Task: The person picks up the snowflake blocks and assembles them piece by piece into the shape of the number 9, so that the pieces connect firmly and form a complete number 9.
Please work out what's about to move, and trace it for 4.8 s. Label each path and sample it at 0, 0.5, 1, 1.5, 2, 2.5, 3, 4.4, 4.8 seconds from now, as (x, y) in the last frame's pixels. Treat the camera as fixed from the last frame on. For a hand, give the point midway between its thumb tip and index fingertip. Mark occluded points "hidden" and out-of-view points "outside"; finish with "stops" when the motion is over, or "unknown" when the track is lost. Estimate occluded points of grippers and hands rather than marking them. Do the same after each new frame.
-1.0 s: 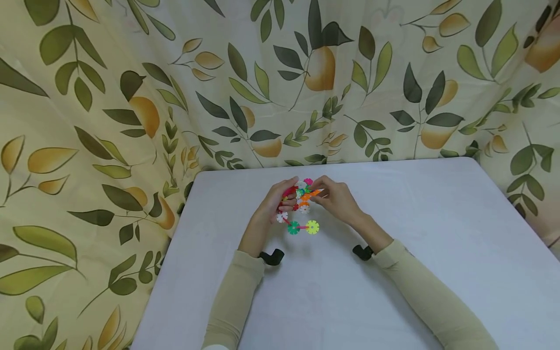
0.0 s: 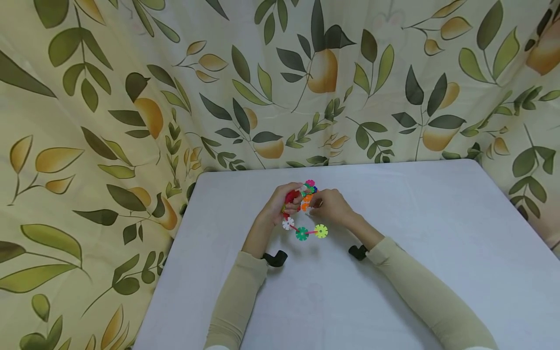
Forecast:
white snowflake block: (307, 208) (314, 190) (313, 192) (312, 194) (307, 195) (307, 190) (298, 184) stops
right hand: (320, 210) (328, 189) (328, 191) (325, 192) (322, 194) (322, 187) (318, 198) (320, 196) (322, 192)

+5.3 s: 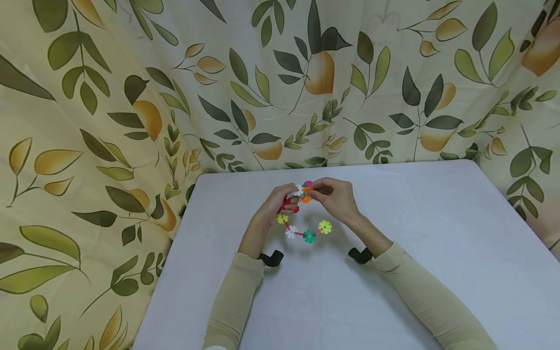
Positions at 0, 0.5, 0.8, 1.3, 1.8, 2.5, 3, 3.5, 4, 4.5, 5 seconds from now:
orange snowflake block: hidden hidden hidden (316, 195) (316, 196) (308, 188) (307, 192) (308, 191) (305, 188) (299, 185) (299, 186)
right hand: (318, 191) (317, 193) (322, 192) (328, 196) (329, 195) (320, 182) (320, 187) (320, 185) (325, 187) (326, 195) (327, 196)

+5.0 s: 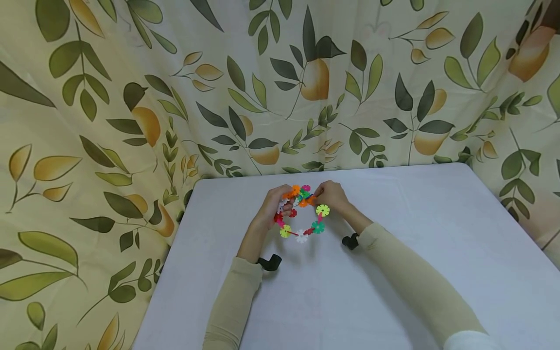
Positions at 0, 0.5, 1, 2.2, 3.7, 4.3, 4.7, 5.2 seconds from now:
multicolored snowflake block chain: (293, 222) (296, 221) (297, 222) (304, 227) (300, 224) stops
orange snowflake block: (312, 200) (311, 193) (308, 193) (302, 200) (307, 193) (303, 192) (300, 189) (293, 189)
left hand: (302, 192) (306, 194) (306, 194) (313, 196) (306, 193) (306, 193) (306, 187) (313, 192)
right hand: (324, 199) (324, 193) (321, 194) (313, 204) (319, 194) (316, 195) (320, 186) (323, 200)

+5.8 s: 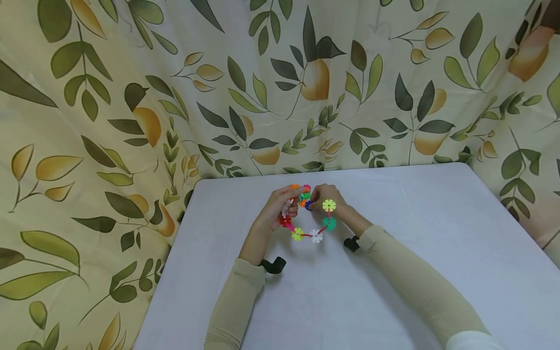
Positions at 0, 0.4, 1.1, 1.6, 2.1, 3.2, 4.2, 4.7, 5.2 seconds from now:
blue snowflake block: (309, 205) (312, 189) (312, 186) (310, 189) (310, 190) (300, 184) stops
left hand: (312, 192) (312, 191) (311, 191) (310, 193) (311, 194) (300, 189) (304, 188) stops
right hand: (321, 204) (323, 187) (325, 182) (323, 184) (322, 187) (319, 191) (314, 196) (320, 196) (323, 192)

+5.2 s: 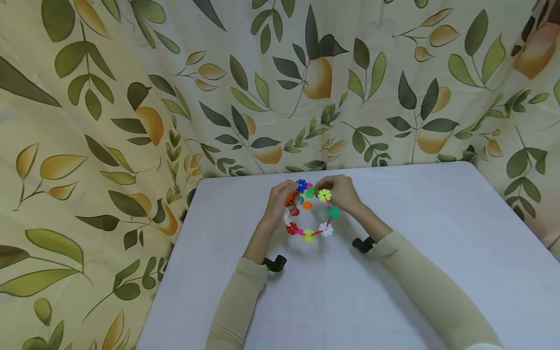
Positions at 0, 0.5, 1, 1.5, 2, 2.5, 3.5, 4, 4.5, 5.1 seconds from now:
right hand: (325, 191) (328, 187) (328, 187) (327, 189) (328, 190) (327, 189) (322, 197) (320, 203) (320, 188) (325, 191)

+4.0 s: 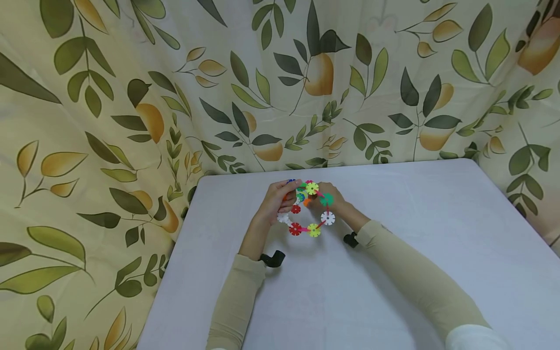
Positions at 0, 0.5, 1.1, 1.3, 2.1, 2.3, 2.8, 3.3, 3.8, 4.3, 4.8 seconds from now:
right hand: (321, 200) (322, 186) (326, 188) (327, 190) (324, 183) (322, 184) (322, 183) (322, 185) (323, 182) (321, 184) (320, 177)

